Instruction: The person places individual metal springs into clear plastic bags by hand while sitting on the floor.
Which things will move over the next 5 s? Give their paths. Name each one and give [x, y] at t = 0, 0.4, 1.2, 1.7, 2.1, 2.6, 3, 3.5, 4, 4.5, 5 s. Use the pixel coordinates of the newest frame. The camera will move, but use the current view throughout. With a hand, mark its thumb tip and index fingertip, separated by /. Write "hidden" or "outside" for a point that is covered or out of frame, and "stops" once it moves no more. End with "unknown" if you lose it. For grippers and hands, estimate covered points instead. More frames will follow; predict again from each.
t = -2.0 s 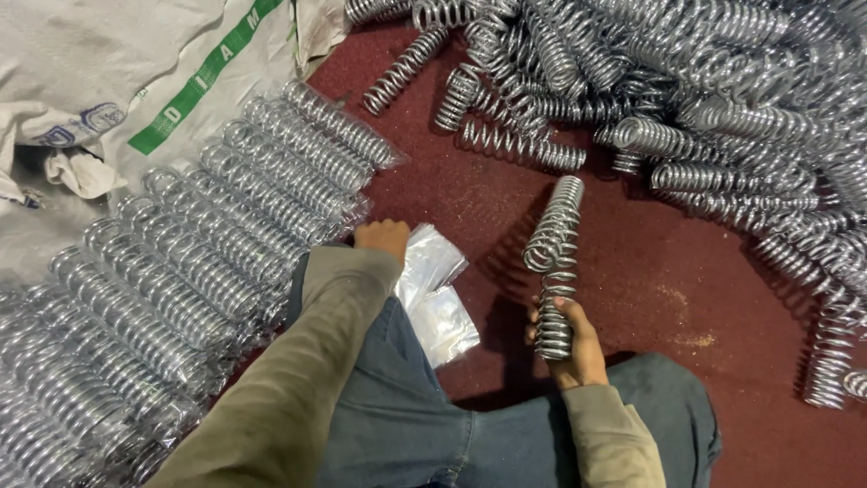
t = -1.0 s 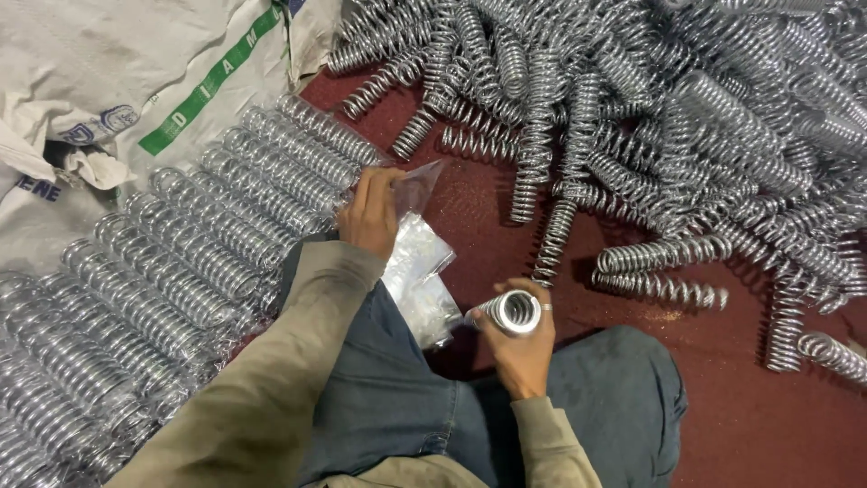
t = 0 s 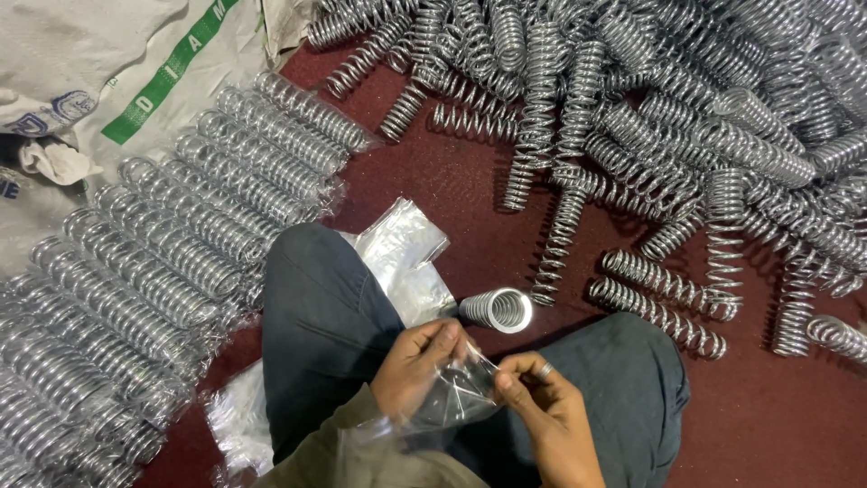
silver coil spring: [496, 309] [496, 309] [493, 312] [497, 292] [482, 344] [487, 377] [318, 165] [254, 168] stops
silver coil spring: [559, 245] [559, 245] [559, 245] [559, 245] [559, 245] [559, 245] [559, 245] [550, 244] [531, 277] [512, 296] [515, 286]
clear plastic bag: [431, 407] [532, 345] [488, 309] [501, 283] [482, 338] [486, 373] [319, 165] [255, 168] stops
left hand: [458, 325]/[460, 361] [487, 280]/[492, 288] [458, 295]/[453, 300] [489, 329]/[479, 297] [483, 362]/[477, 309] [549, 408]/[542, 386] [356, 197]/[380, 197] [306, 203]/[292, 200] [403, 236]/[380, 204] [389, 216]/[377, 203] [365, 212]/[361, 194]
right hand: [500, 373]/[496, 381] [530, 289]/[519, 299] [487, 310]/[499, 300] [480, 347]/[490, 316] [506, 321]/[492, 310] [541, 379]/[516, 328] [515, 348]/[523, 333] [521, 308]/[533, 278] [521, 256]/[532, 253] [508, 267]/[530, 260] [549, 326]/[570, 309]

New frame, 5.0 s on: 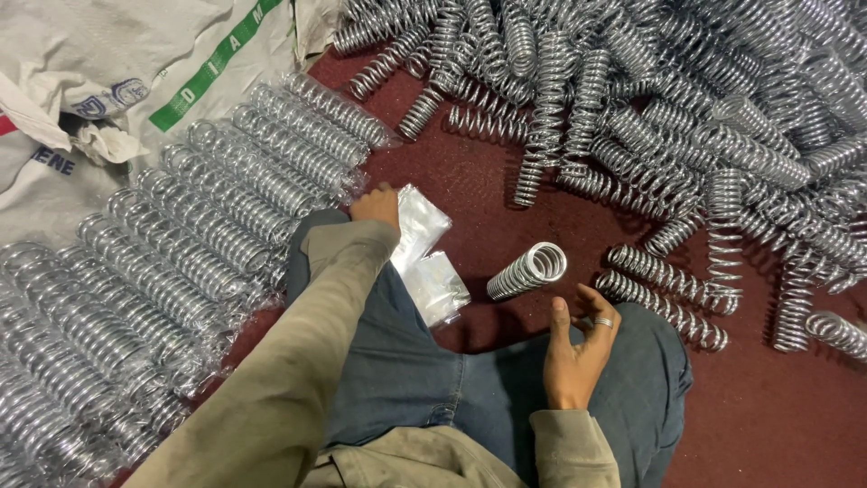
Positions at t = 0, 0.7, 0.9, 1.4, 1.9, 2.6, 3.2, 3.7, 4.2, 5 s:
silver coil spring: [527, 271] [527, 271] [527, 271] [527, 271] [527, 271] [526, 270] [500, 253] [507, 279] [521, 338] [492, 334]
clear plastic bag: [412, 226] [497, 261] [501, 334] [499, 394] [547, 284] [524, 260] [503, 239] [506, 276] [519, 334] [488, 325]
left hand: [382, 207]/[379, 190] [457, 235]/[489, 223] [485, 317]/[518, 308] [513, 356]/[520, 381] [529, 242]/[535, 245] [488, 280]/[493, 263] [511, 306]/[480, 267] [511, 310]/[495, 248] [549, 359]/[540, 298] [526, 343]/[525, 351]
right hand: [561, 302]/[580, 289] [509, 286]/[554, 239] [581, 296]/[562, 302] [553, 337]/[551, 346] [571, 248]/[558, 251] [532, 299]/[532, 300] [501, 319]/[512, 262] [539, 261]/[534, 247] [535, 288]/[540, 291] [530, 333]/[505, 295]

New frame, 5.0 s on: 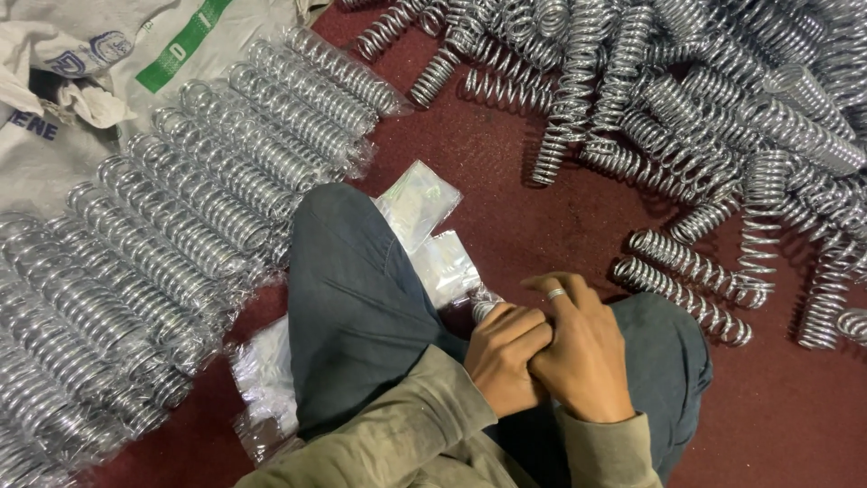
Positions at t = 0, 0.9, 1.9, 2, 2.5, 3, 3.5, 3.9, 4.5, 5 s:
silver coil spring: [508, 332] [304, 125] hidden hidden hidden hidden hidden hidden hidden hidden
silver coil spring: [683, 301] [680, 302] [523, 272] [525, 274] [529, 269] [529, 269] [529, 269] [529, 269] [529, 269] [520, 276]
clear plastic bag: [505, 328] [303, 126] hidden hidden hidden hidden hidden hidden hidden hidden
clear plastic bag: [416, 203] [416, 203] [416, 201] [419, 197] [421, 208] [483, 260] [505, 403] [465, 375] [554, 314] [514, 259]
left hand: [545, 345]/[543, 353] [345, 155]/[328, 137] [387, 188]/[384, 182] [385, 181]/[385, 177] [419, 162]/[396, 153] [478, 233]/[484, 240] [567, 356]/[567, 343] [489, 281]/[490, 319] [521, 235]/[522, 246] [487, 259]/[487, 271]
right hand: [548, 331]/[523, 289] [740, 319]/[771, 334] [513, 276]/[538, 285] [513, 279]/[538, 286] [523, 279]/[573, 265] [533, 326]/[578, 300] [576, 347]/[582, 341] [533, 341]/[528, 345] [560, 248]/[543, 254] [516, 278]/[520, 270]

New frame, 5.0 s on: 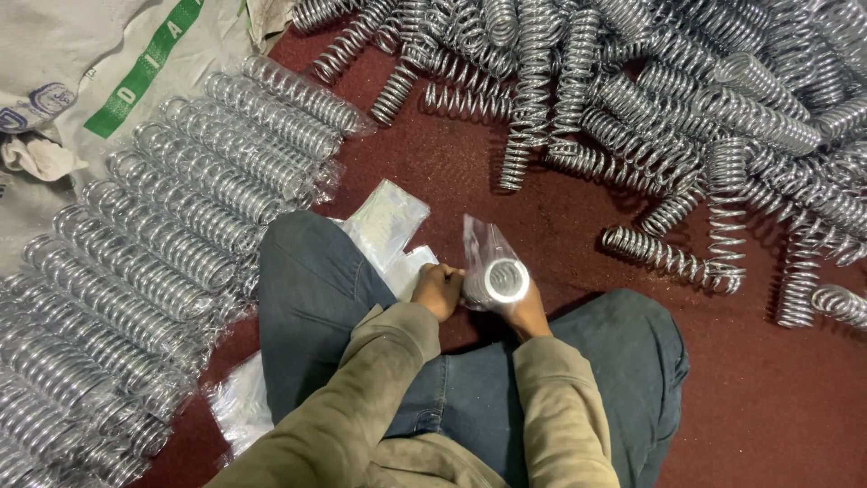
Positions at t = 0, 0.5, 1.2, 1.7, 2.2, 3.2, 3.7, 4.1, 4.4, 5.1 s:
silver coil spring: [496, 283] [498, 292] [496, 332] [506, 351] [266, 95] [301, 88] stops
silver coil spring: [576, 72] [576, 72] [576, 72] [576, 72] [576, 72] [575, 68] [555, 221] [501, 277] [506, 273] [511, 271]
clear plastic bag: [489, 267] [500, 288] [497, 332] [507, 351] [266, 95] [301, 88] stops
clear plastic bag: [383, 222] [383, 222] [383, 222] [383, 222] [383, 222] [383, 222] [389, 209] [409, 225] [456, 316] [527, 407]
left hand: [463, 270]/[464, 281] [486, 305]/[481, 267] [521, 332]/[532, 314] [529, 375]/[531, 326] [322, 148]/[322, 112] [364, 216]/[367, 211] [359, 199]/[362, 184] [406, 200]/[407, 194] [455, 279]/[451, 276] [516, 351]/[516, 353]
right hand: [493, 286]/[497, 277] [501, 318]/[499, 303] [495, 341]/[492, 337] [519, 353]/[520, 301] [553, 355]/[557, 336] [555, 173]/[559, 143] [492, 269]/[522, 245] [500, 248]/[521, 266] [527, 260]/[543, 253] [543, 339]/[543, 349]

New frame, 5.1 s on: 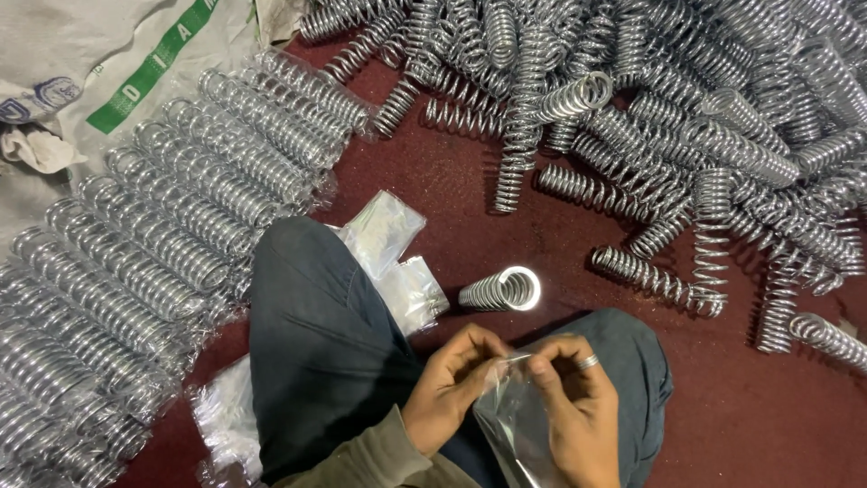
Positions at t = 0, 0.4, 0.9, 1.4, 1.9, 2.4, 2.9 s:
silver coil spring: [500, 290] [500, 290] [500, 290] [500, 290] [496, 284] [497, 305] [488, 327]
clear plastic bag: [518, 423] [486, 397] [525, 314] [458, 312] [522, 274] [502, 297] [485, 314]
left hand: [508, 367]/[508, 369] [484, 311]/[486, 334] [502, 254]/[504, 266] [478, 268]/[477, 277] [461, 278]/[452, 287] [490, 317]/[482, 277] [483, 367]/[467, 307]
right hand: [535, 356]/[534, 366] [519, 350]/[513, 357] [536, 267]/[525, 276] [508, 280]/[505, 272] [498, 310]/[503, 299] [496, 331]/[496, 308] [515, 318]/[503, 311]

